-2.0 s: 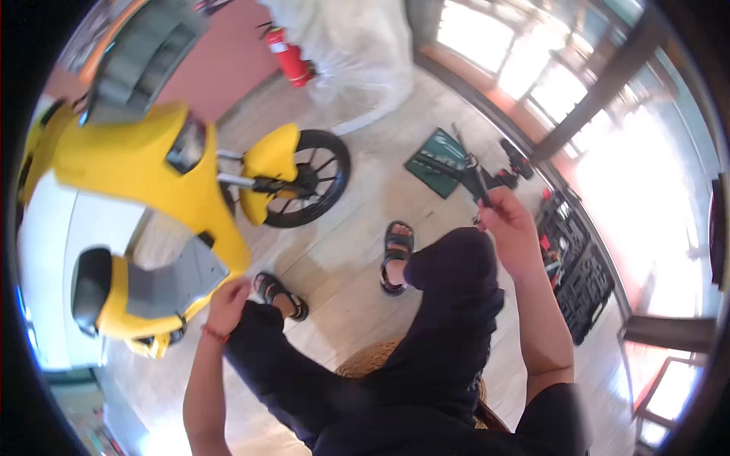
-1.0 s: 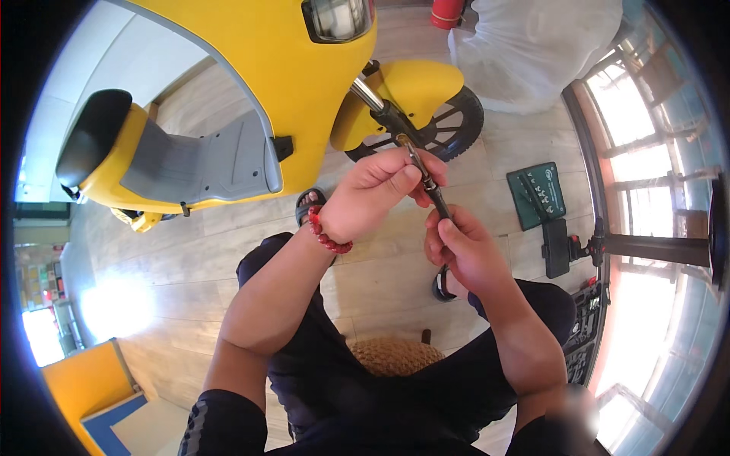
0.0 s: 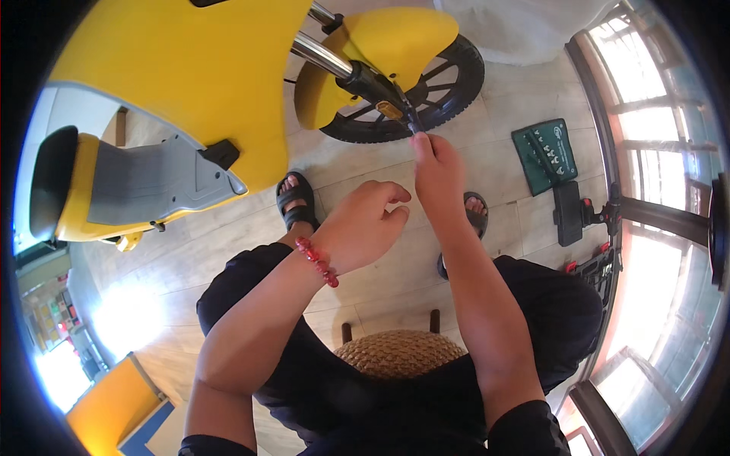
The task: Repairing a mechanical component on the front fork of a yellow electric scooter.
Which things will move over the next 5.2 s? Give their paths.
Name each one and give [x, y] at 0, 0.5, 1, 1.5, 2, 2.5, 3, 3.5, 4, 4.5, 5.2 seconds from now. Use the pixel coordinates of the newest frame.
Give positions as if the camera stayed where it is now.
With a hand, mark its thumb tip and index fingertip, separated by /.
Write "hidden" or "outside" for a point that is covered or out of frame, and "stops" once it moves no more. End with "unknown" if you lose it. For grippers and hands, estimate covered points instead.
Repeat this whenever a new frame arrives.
left hand: [400, 210]/[401, 201] [405, 213]/[406, 206] [408, 214]/[409, 207] [405, 213]/[405, 208] [400, 210]/[404, 202] [395, 199]/[396, 195] [356, 94]/[358, 98] [412, 92]/[413, 103] [415, 94]/[417, 102] [416, 96]/[419, 102] [421, 102]/[419, 107]
right hand: [420, 137]/[415, 150] [417, 130]/[410, 140] [423, 128]/[406, 133] [416, 126]/[400, 135] [413, 121]/[401, 142] [414, 120]/[423, 133] [418, 116]/[421, 134] [413, 121]/[418, 130] [443, 130]/[421, 139] [441, 132]/[417, 142] [437, 134]/[432, 139]

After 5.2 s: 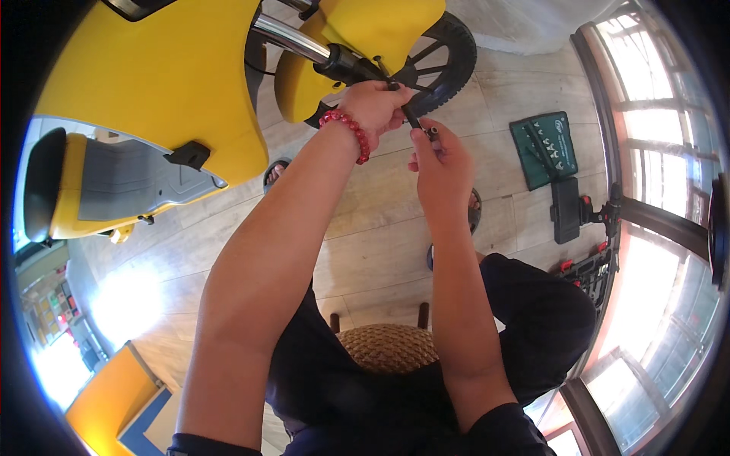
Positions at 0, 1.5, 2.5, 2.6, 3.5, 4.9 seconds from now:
right hand: [423, 127]/[419, 131] [413, 136]/[412, 131] [404, 143]/[404, 137] [402, 141]/[418, 125] [425, 135]/[414, 140] [433, 135]/[412, 141]

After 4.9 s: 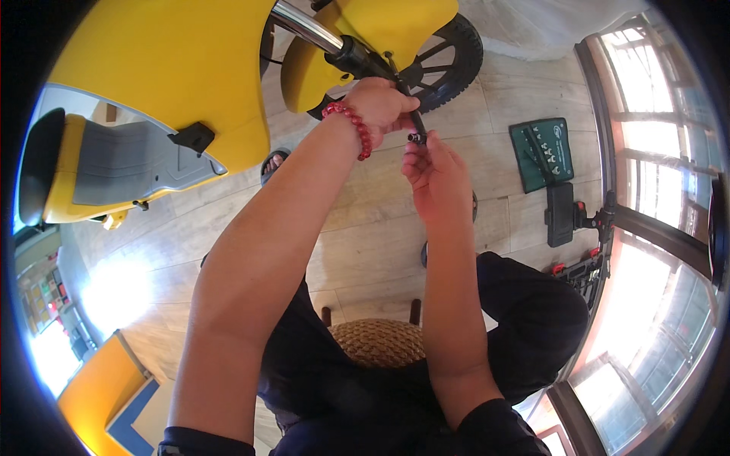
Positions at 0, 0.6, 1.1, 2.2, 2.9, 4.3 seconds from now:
right hand: [438, 132]/[417, 137] [418, 130]/[413, 130] [422, 134]/[421, 139] [442, 133]/[423, 134] [437, 130]/[415, 137] [394, 55]/[395, 67]

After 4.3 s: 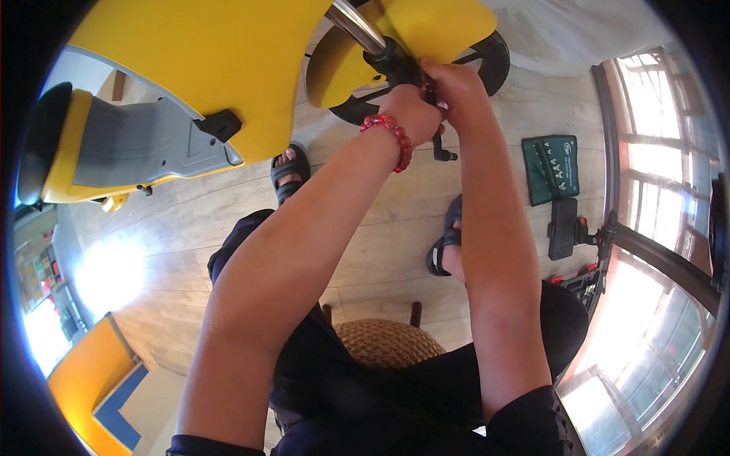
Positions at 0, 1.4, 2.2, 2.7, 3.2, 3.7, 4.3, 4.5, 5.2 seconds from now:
black L-shaped socket wrench with screwdriver bit: [436, 128] [396, 213] [372, 214] [377, 203] [372, 156] [385, 134] [390, 126] stops
left hand: [439, 112]/[439, 112] [367, 233]/[376, 220] [346, 231]/[355, 217] [364, 218]/[368, 201] [366, 139]/[374, 133] [382, 121]/[386, 118] [389, 113]/[394, 110] stops
right hand: [425, 60]/[423, 72] [448, 176]/[451, 176] [443, 183]/[444, 182] [441, 202]/[444, 199] [402, 168]/[381, 174] [391, 151]/[381, 160] [395, 142]/[385, 152] [394, 139]/[383, 150] [400, 139]/[388, 147]

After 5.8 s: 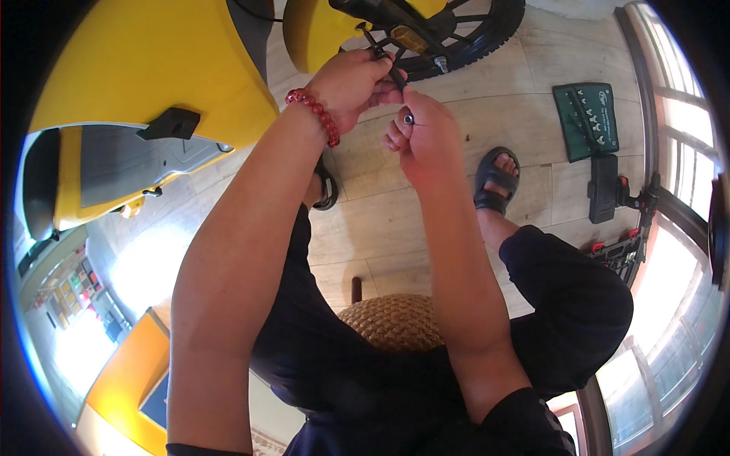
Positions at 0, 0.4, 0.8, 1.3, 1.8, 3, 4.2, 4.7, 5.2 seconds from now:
left hand: [389, 60]/[399, 64] [387, 62]/[397, 66] [394, 55]/[393, 65] [394, 66]/[394, 70] [397, 61]/[402, 61] [403, 65]/[399, 62] stops
right hand: [407, 89]/[395, 101] [399, 93]/[397, 109] [397, 91]/[408, 97] [392, 106]/[396, 108] [402, 108]/[395, 114] [420, 111]/[393, 118] [413, 105]/[394, 114] [417, 108]/[392, 121] [422, 104]/[388, 112]

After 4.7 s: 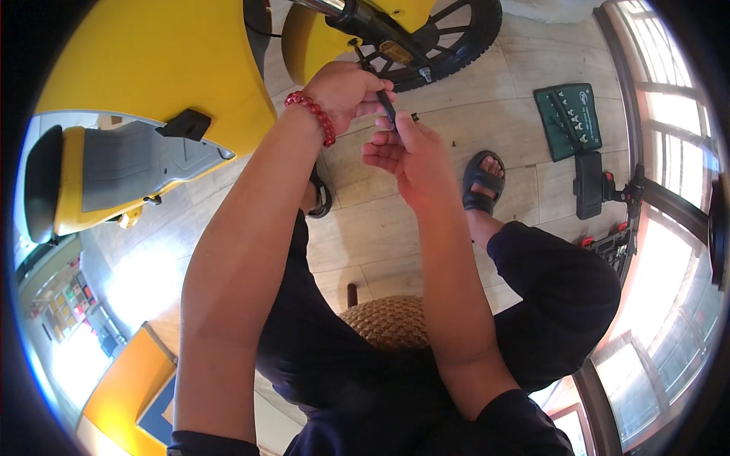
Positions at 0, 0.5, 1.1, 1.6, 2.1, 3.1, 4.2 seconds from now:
right hand: [403, 113]/[381, 127] [407, 110]/[377, 118] [408, 112]/[377, 122] [404, 115]/[382, 125] [416, 111]/[390, 116] [415, 111]/[396, 110] [393, 113]/[384, 113]

